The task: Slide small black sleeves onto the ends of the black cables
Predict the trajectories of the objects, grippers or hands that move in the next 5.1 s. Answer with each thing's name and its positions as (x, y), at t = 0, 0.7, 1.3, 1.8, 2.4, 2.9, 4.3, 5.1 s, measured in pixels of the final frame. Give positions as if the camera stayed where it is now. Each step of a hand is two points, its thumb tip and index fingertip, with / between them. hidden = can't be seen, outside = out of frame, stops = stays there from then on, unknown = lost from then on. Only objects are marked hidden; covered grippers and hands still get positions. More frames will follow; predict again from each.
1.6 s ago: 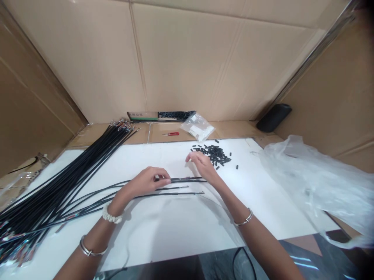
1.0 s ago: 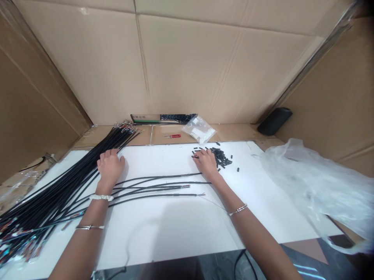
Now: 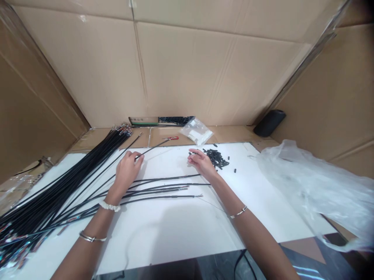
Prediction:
long black cable: (109, 180) (115, 185) (107, 177) (108, 175) (108, 174) (105, 174) (102, 175) (103, 177)
small black sleeve: (191, 153) (191, 155) (182, 165) hidden hidden (176, 173) (178, 174) (176, 168)
left hand: (142, 157)/(141, 157) (165, 168)/(166, 170) (156, 165)/(156, 167) (173, 175)/(173, 179) (172, 175)/(173, 177) stops
right hand: (191, 156)/(191, 153) (192, 152)/(193, 161) (181, 166)/(183, 174) (175, 170)/(177, 181) (174, 169)/(178, 179) (181, 173)/(175, 172) (179, 171)/(177, 176) (178, 167)/(176, 169)

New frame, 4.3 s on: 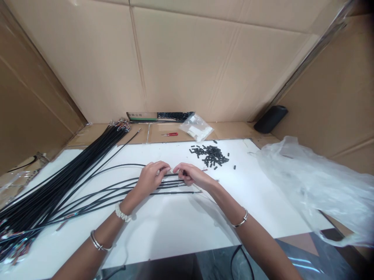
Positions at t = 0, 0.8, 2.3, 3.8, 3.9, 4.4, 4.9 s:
right hand: (178, 168)/(176, 172) (178, 163)/(175, 166) (173, 169)/(172, 171) (175, 166)/(175, 177) (174, 168)/(173, 175) (174, 170)/(174, 181) (174, 168)/(176, 179)

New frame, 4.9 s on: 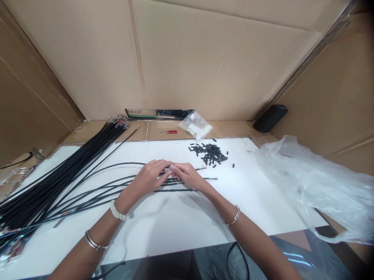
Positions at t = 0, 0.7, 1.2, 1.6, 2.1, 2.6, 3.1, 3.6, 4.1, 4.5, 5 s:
left hand: (169, 171)/(172, 166) (167, 168)/(168, 170) (165, 163)/(166, 165) (168, 164)/(168, 167) (167, 164)/(168, 167) (167, 164)/(168, 167) (161, 167)/(168, 168) (162, 168)/(168, 169) (166, 169)/(168, 169) (165, 170)/(168, 164) (162, 167)/(163, 169)
right hand: (172, 166)/(174, 177) (176, 167)/(171, 170) (173, 169)/(172, 166) (171, 169)/(173, 170) stops

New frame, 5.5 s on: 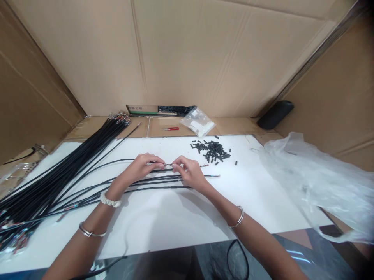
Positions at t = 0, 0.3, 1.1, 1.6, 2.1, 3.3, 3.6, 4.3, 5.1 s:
long black cable: (98, 166) (99, 166) (98, 171) (99, 173) (99, 171) (103, 180) (104, 181) hidden hidden
long black cable: (88, 170) (88, 170) (88, 170) (88, 170) (88, 170) (88, 170) (88, 170) (88, 171) (102, 180)
small black sleeve: hidden hidden hidden hidden hidden (206, 155) (205, 153) (201, 151) (200, 150)
left hand: (164, 165)/(166, 166) (163, 165)/(164, 166) (163, 163)/(163, 165) (166, 165)/(167, 167) (173, 168)/(174, 168) (175, 170)/(177, 171) (157, 156)/(158, 155) (118, 147)/(121, 143) (156, 157)/(160, 153)
right hand: (175, 165)/(173, 168) (175, 165)/(174, 168) (176, 162)/(175, 165) (176, 161)/(178, 170) (174, 162)/(180, 173) (209, 156)/(208, 156) (208, 155)/(206, 155) (203, 151)/(201, 153) (200, 151)/(200, 153)

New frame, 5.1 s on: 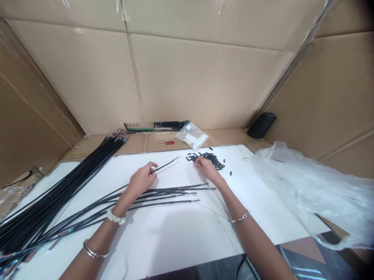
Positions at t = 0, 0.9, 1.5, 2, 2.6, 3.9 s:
long black cable: (100, 201) (105, 192) (103, 192) (102, 190) (101, 189) (101, 197)
small black sleeve: (195, 163) (182, 170) hidden hidden hidden (176, 174)
left hand: (153, 173)/(157, 168) (174, 176)/(175, 180) (173, 178)/(171, 182) (171, 177)/(169, 180) (169, 178)/(173, 179) (169, 175)/(172, 177)
right hand: (196, 164)/(196, 166) (181, 164)/(181, 177) (175, 170)/(180, 180) (175, 172)/(179, 181) (175, 172)/(178, 181) (179, 171)/(176, 172)

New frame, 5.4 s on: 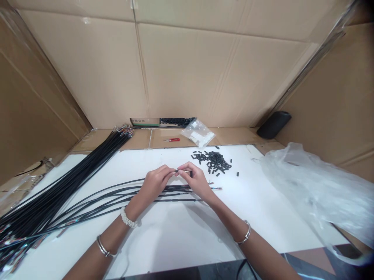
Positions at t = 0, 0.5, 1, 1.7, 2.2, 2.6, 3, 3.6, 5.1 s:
long black cable: (102, 191) (102, 190) (100, 191) (103, 193) (102, 194) (103, 192) (101, 195) (101, 196) (100, 198)
small black sleeve: (176, 171) (176, 174) (172, 179) (175, 179) (173, 180) (174, 180) (172, 182) (173, 178) (175, 178)
left hand: (173, 174)/(177, 174) (173, 178)/(174, 170) (170, 181)/(169, 185) (175, 179)/(172, 185) (172, 181)/(170, 188) (173, 180)/(170, 185) (169, 183)/(169, 189) (170, 179)/(171, 183) (172, 178)/(174, 183)
right hand: (180, 171)/(178, 171) (179, 174)/(175, 174) (175, 178)/(174, 183) (175, 175)/(179, 184) (174, 176)/(178, 185) (175, 175)/(177, 187) (175, 183)/(174, 187) (176, 177)/(177, 186) (178, 175)/(177, 184)

